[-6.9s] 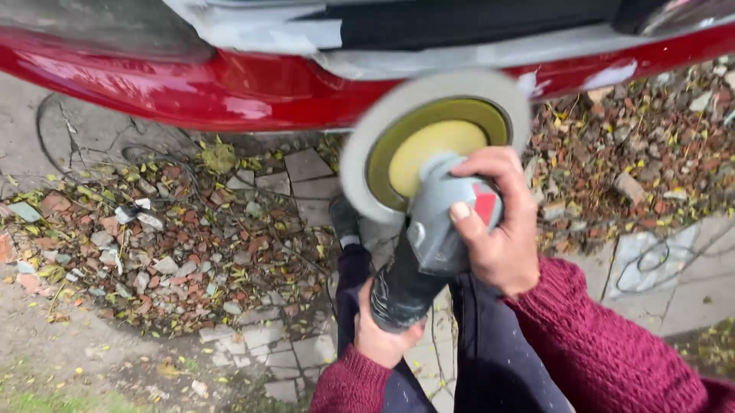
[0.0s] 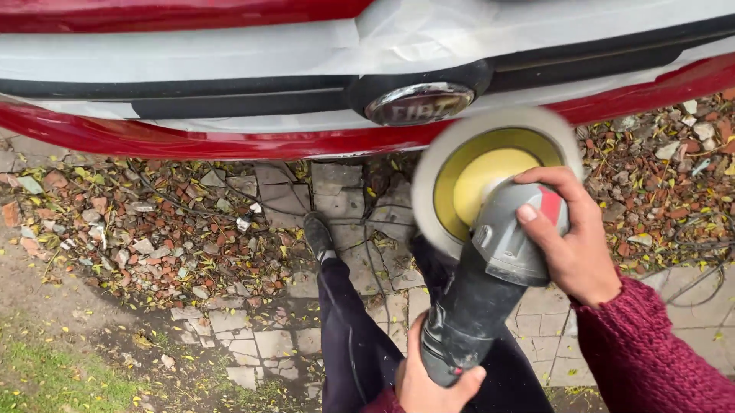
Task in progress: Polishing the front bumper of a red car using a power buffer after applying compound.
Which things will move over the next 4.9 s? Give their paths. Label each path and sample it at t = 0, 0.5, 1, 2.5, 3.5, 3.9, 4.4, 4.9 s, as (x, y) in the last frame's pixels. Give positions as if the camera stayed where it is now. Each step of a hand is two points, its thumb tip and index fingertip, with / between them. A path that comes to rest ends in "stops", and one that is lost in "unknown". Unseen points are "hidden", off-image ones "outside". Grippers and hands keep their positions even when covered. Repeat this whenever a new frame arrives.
grey and black power buffer with round pad: (505, 237) (302, 252) (228, 248) (222, 239) (348, 233) (412, 231) (317, 241) (213, 241)
left hand: (476, 376)/(426, 309) (320, 348)/(290, 307) (281, 341)/(249, 304) (266, 321)/(242, 279) (337, 306)/(338, 274) (381, 308)/(350, 261) (318, 311)/(290, 269) (254, 311)/(238, 271)
right hand: (516, 212)/(516, 185) (268, 258)/(276, 219) (186, 268)/(196, 230) (177, 259)/(187, 219) (335, 250)/(346, 212) (416, 243)/(427, 207) (300, 255)/(311, 215) (161, 264)/(169, 225)

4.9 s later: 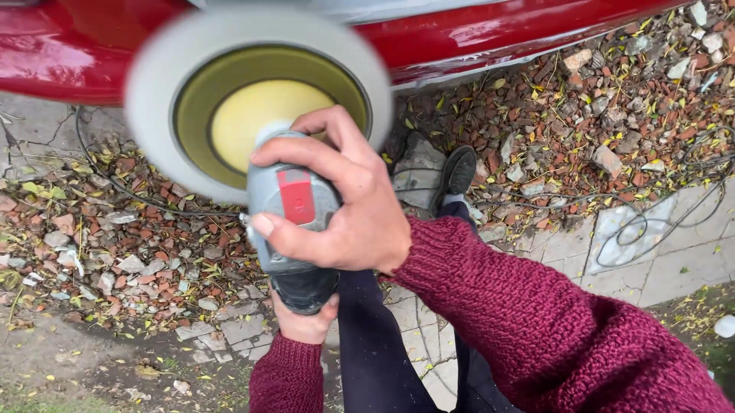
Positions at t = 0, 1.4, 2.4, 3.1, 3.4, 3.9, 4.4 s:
grey and black power buffer with round pad: (289, 206) (541, 204) (255, 243) (297, 175) (378, 165) (547, 128) (306, 166)
left hand: (338, 295)/(297, 253) (465, 314)/(422, 256) (186, 337)/(155, 270) (146, 282)/(90, 231) (217, 275)/(177, 207) (376, 241)/(366, 151) (123, 269)/(86, 169)
right hand: (267, 229)/(269, 166) (576, 193)/(585, 157) (244, 269)/(266, 213) (367, 180)/(356, 142) (462, 163)/(444, 127) (614, 116)/(596, 82) (402, 165)/(397, 132)

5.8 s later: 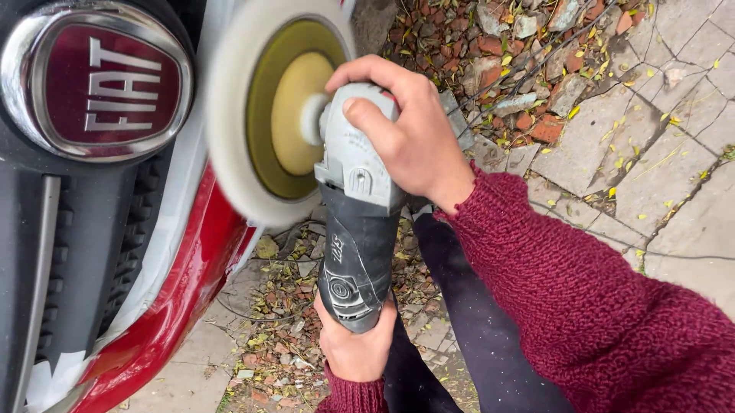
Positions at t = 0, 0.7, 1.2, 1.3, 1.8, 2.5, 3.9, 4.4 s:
grey and black power buffer with round pad: (356, 155) (271, 327) (277, 325) (290, 304) (360, 167) (282, 313) (359, 143) (285, 295)
left hand: (381, 312)/(320, 291) outside/(272, 395) (346, 405)/(298, 380) (359, 386)/(310, 363) (415, 293)/(367, 270) (352, 385)/(310, 363) (346, 302)/(279, 270) (279, 408)/(218, 387)
right hand: (349, 110)/(334, 96) (242, 340)/(236, 316) (242, 338)/(240, 313) (254, 309)/(254, 284) (335, 132)/(332, 113) (238, 322)/(235, 295) (378, 102)/(351, 96) (288, 292)/(272, 260)

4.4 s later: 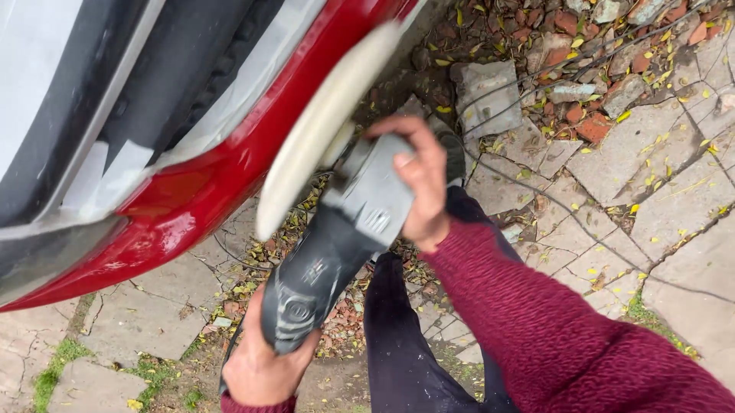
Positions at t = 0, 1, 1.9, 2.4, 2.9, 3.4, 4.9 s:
grey and black power buffer with round pad: (367, 189) (454, 109) (257, 308) (331, 241) (471, 71) (326, 230) (383, 177)
left hand: (315, 326)/(257, 285) (362, 275)/(305, 226) (272, 405)/(216, 379) (341, 350)/(290, 320) (411, 251)/(358, 204) (288, 357)/(232, 317) (377, 308)/(326, 272)
right hand: (402, 164)/(377, 133) (501, 74)/(467, 39) (251, 305)/(247, 274) (333, 223)/(324, 197) (510, 18)/outside (348, 209)/(329, 182) (377, 155)/(359, 131)

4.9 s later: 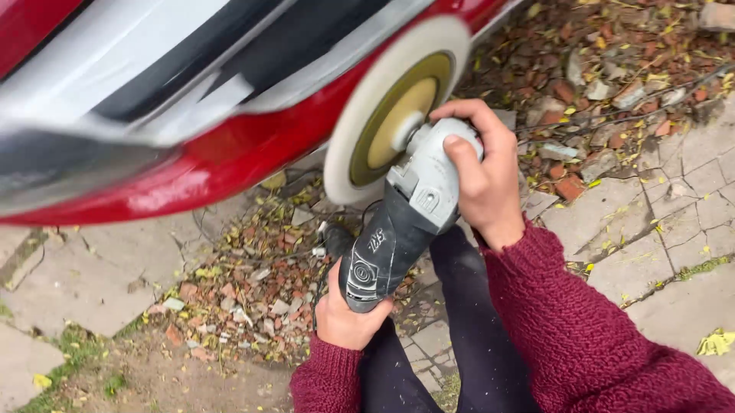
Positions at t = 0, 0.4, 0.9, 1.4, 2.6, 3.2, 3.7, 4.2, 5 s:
grey and black power buffer with round pad: (427, 172) (275, 276) (322, 242) (292, 247) (272, 249) (264, 242) (288, 227) (202, 255) (257, 256)
left hand: (383, 298)/(339, 255) (291, 367)/(258, 333) (307, 344)/(263, 310) (272, 342)/(228, 310) unknown
right hand: (446, 144)/(430, 122) (254, 271)/(252, 243) (318, 241)/(309, 206) (297, 245)/(290, 216) (294, 238)/(271, 214) (304, 236)/(278, 211) (333, 222)/(309, 197) (291, 253)/(263, 230) (301, 253)/(277, 223)

